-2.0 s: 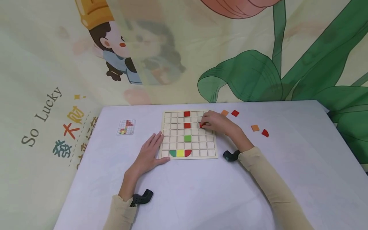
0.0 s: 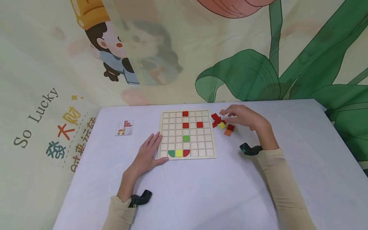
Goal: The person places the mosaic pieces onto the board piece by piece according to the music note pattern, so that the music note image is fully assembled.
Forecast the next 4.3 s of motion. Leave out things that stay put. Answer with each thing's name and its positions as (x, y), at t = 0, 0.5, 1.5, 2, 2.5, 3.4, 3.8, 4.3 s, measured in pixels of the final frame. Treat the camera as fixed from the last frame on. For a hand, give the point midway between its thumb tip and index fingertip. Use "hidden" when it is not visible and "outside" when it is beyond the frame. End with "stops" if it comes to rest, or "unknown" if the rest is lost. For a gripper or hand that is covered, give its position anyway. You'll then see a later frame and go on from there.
red quarter-circle tile: (218, 120) (218, 120) (218, 120) (218, 120) (218, 120) (218, 122) (218, 121) (207, 120)
right hand: (223, 119) (224, 121) (227, 119) (242, 113) (222, 122) (216, 125) (216, 125) (204, 122)

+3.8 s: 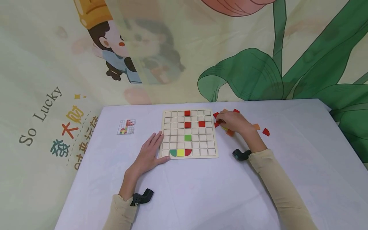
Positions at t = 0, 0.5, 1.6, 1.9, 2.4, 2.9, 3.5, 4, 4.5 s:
red quarter-circle tile: (220, 121) (210, 119) (175, 138) stops
right hand: (218, 125) (207, 122) (172, 143) (173, 143) (172, 143) (171, 143) (173, 142) (201, 128) (230, 121)

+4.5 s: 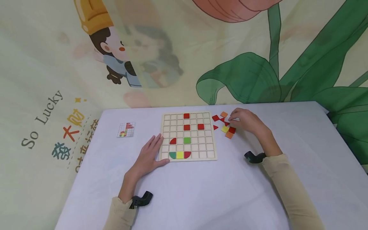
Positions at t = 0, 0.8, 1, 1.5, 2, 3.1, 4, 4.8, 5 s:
red triangle tile: (227, 123) (226, 123) (226, 124) (233, 122) (224, 120) (200, 121) stops
right hand: (228, 124) (226, 127) (227, 127) (230, 125) (219, 124) (197, 124) (226, 119) (254, 108) (255, 108)

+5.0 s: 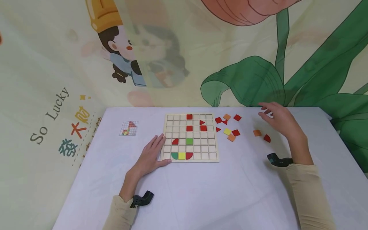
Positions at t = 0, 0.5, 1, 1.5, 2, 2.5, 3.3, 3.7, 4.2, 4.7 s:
right hand: (259, 111) (249, 115) (251, 115) (248, 116) (242, 120) (232, 138) (228, 136) (228, 135) (231, 140) (229, 142)

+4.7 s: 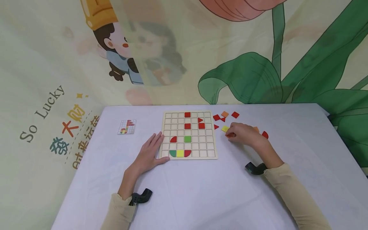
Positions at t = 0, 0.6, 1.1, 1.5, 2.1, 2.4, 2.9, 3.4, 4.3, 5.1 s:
orange square tile: (230, 135) (230, 135) (218, 136) (191, 147) (187, 146) stops
right hand: (227, 140) (227, 140) (216, 140) (189, 150) (185, 151) (194, 139) (223, 119) (224, 125) (222, 129) (218, 120)

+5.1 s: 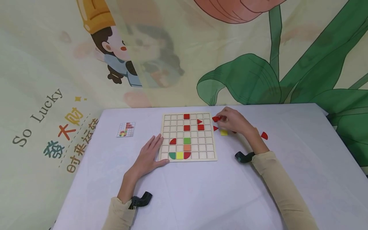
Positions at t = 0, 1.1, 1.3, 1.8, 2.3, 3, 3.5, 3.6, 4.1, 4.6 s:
red triangle tile: (219, 118) (193, 116) stops
right hand: (217, 120) (189, 119) (189, 118) (191, 119) (190, 118) (199, 119) (231, 119) (235, 117) (240, 115) (237, 119)

